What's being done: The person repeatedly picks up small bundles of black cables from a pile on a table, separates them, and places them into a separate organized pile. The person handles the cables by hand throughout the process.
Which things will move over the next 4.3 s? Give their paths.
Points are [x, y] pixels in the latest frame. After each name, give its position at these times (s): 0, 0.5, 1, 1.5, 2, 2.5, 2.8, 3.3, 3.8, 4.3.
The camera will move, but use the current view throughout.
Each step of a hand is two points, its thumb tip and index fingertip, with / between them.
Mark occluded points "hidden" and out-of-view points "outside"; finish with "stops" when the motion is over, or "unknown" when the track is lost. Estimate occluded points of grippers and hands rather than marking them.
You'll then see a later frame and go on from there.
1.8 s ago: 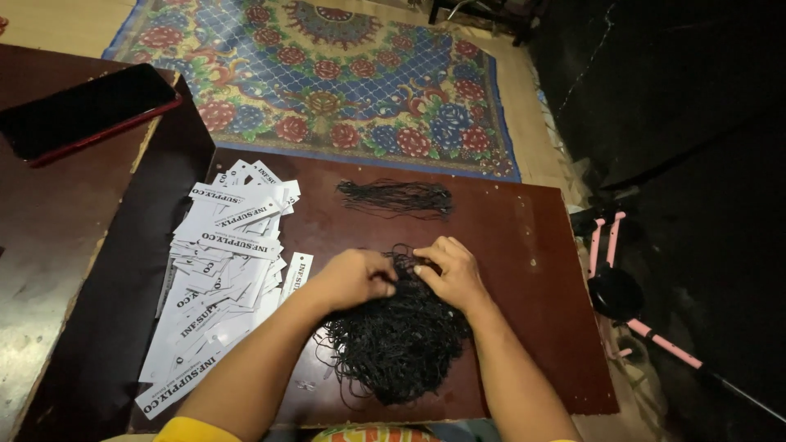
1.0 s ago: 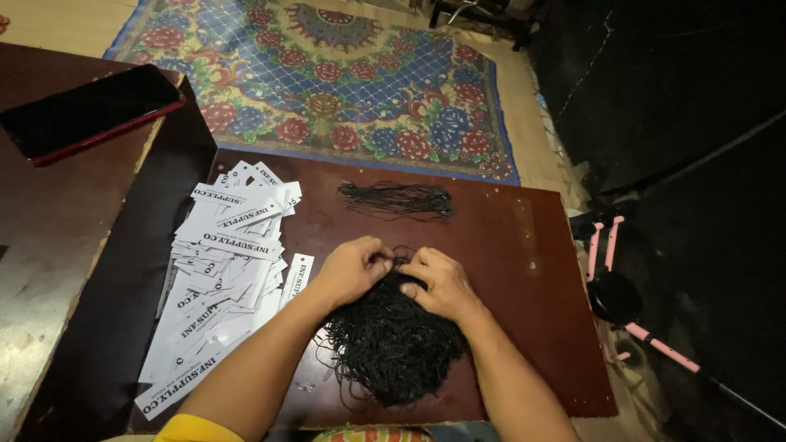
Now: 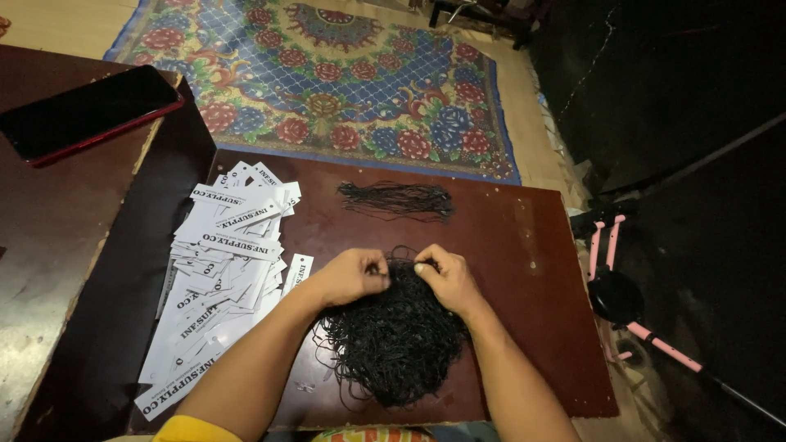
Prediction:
thin black cord: [403, 260] [406, 262] [412, 265] [411, 263] [409, 269] [407, 270] [409, 269] [417, 263] [402, 239] [399, 238]
left hand: [388, 288]/[384, 281] [399, 287]/[384, 282] [399, 293]/[394, 282] [403, 284]/[388, 268] [409, 283]/[390, 279] [408, 289]/[411, 248] [401, 276]/[397, 274] [410, 288]/[404, 284] [358, 231]/[360, 237] [355, 234]/[346, 234]
right hand: [421, 270]/[417, 263] [421, 263]/[412, 262] [421, 265]/[420, 262] [420, 267]/[417, 255] [416, 266]/[409, 261] [412, 268]/[405, 263] [422, 265]/[419, 260] [437, 251]/[437, 251] [452, 247]/[454, 243] [450, 251]/[448, 244]

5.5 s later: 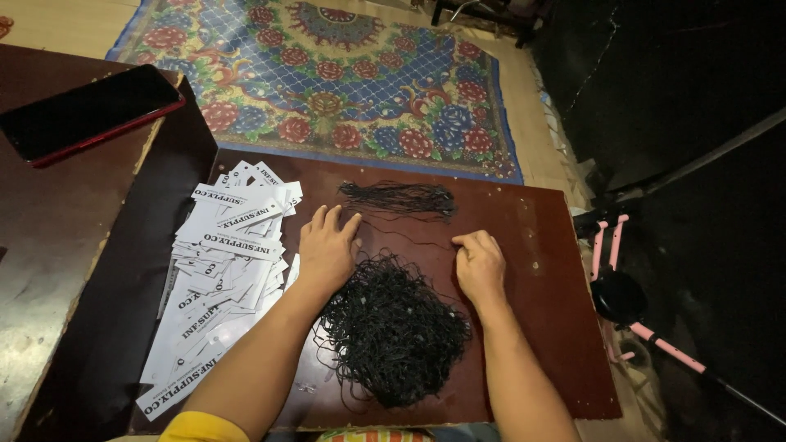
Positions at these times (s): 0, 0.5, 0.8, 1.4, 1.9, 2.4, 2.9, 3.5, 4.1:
thin black cord: [407, 237] [400, 222] [400, 220] [402, 215] [402, 216] hidden hidden hidden hidden
thin black cord: hidden hidden hidden hidden hidden hidden [399, 281] [411, 275] [412, 264]
left hand: [358, 241]/[356, 217] [365, 238]/[347, 212] [367, 240]/[347, 208] [394, 255]/[379, 220] [394, 252]/[378, 220] [386, 245]/[378, 217] [385, 286]/[385, 275] [414, 304]/[422, 258] [390, 274]/[392, 266]
right hand: [465, 249]/[453, 243] [442, 249]/[451, 230] [442, 249]/[454, 223] [418, 260]/[425, 231] [420, 256]/[425, 231] [428, 252]/[429, 231] [408, 309]/[407, 300] [416, 283]/[417, 273] [427, 269]/[426, 261]

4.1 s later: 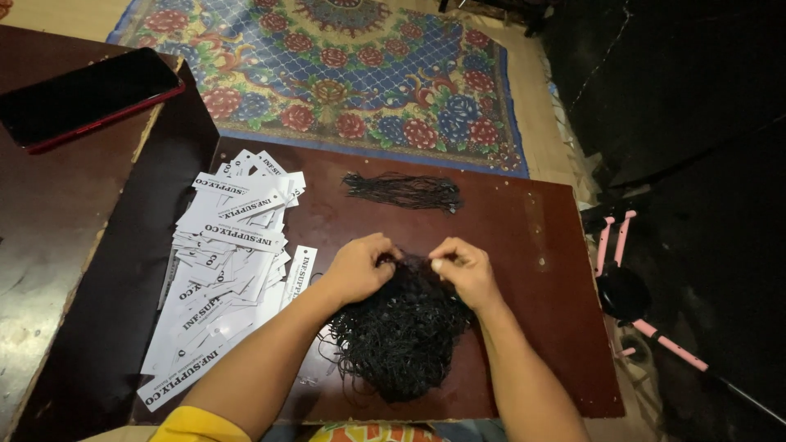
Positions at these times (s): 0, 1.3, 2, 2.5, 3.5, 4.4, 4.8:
thin black cord: [416, 258] [414, 261] [417, 235] [405, 231] [399, 228] [403, 218] [410, 220]
left hand: [394, 267]/[396, 259] [421, 291]/[427, 235] [386, 236]/[391, 243] [356, 227]/[347, 224] [344, 232]/[347, 221] [372, 235]/[346, 201] [385, 246]/[377, 215]
right hand: [432, 263]/[431, 254] [418, 266]/[422, 264] [458, 239]/[461, 238] [451, 244]/[455, 240] [454, 249]/[445, 243] [439, 247]/[453, 225] [439, 247]/[452, 224]

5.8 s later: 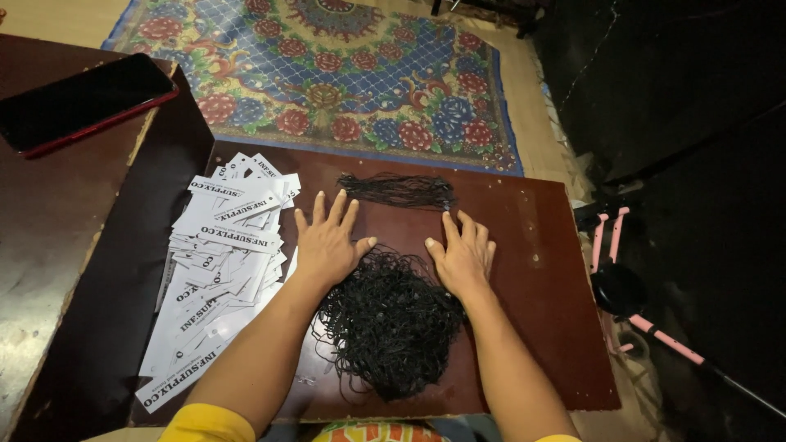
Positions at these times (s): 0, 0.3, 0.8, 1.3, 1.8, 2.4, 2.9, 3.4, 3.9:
thin black cord: hidden hidden [400, 292] [403, 287] [404, 279] [412, 262] stops
left hand: [375, 239]/[353, 206] [375, 239]/[353, 205] [374, 235]/[352, 203] [375, 238]/[375, 218] [394, 293]/[395, 275] [406, 264]/[403, 257] [398, 258]/[398, 258] [402, 259]/[403, 259] [415, 277]/[416, 254]
right hand: [430, 240]/[446, 217] [429, 241]/[446, 216] [404, 294]/[402, 298] [406, 290]/[406, 290] [411, 287]/[411, 284] [419, 272]/[422, 263] [419, 270]/[418, 262] [415, 255]/[415, 243] [415, 257]/[412, 252]

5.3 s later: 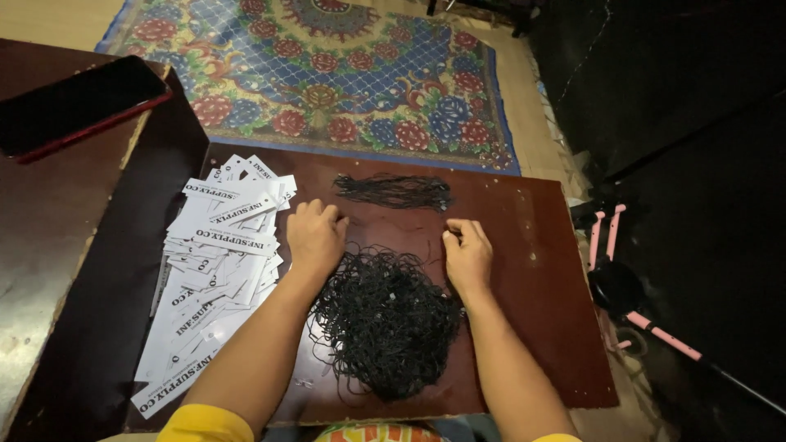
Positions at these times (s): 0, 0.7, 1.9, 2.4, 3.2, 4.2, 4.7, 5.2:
thin black cord: hidden hidden hidden hidden hidden [427, 265] [421, 261] [416, 254]
left hand: [344, 224]/[333, 223] [334, 227]/[337, 218] [338, 229]/[337, 211] [341, 230]/[338, 206] [364, 231]/[343, 205] [345, 221]/[331, 193] [390, 254]/[389, 219] [411, 278]/[416, 243]
right hand: [447, 235]/[449, 225] [429, 239]/[429, 217] [429, 240]/[439, 228] [434, 238]/[444, 216] [425, 239]/[441, 217] [429, 282]/[423, 280] [427, 267]/[426, 260] [423, 257]/[421, 249]

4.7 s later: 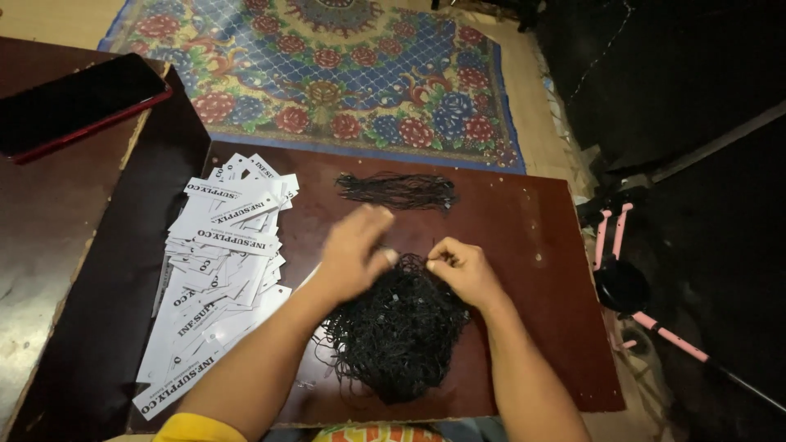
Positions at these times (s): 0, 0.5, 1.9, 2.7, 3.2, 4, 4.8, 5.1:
thin black cord: [425, 262] [420, 254] [399, 237] [397, 226] [399, 226] [397, 216] [396, 211] hidden
left hand: [394, 254]/[392, 218] [415, 278]/[420, 243] [351, 232]/[344, 231] [341, 225]/[333, 225] [341, 231]/[348, 221] [345, 231]/[342, 213] [356, 231]/[341, 206] [362, 229]/[341, 202]
right hand: [431, 267]/[430, 260] [426, 257]/[425, 249] [449, 238]/[448, 232] [455, 233]/[453, 226] [458, 238]/[448, 233] [450, 239]/[449, 224] [437, 240]/[448, 218] [434, 238]/[449, 215]

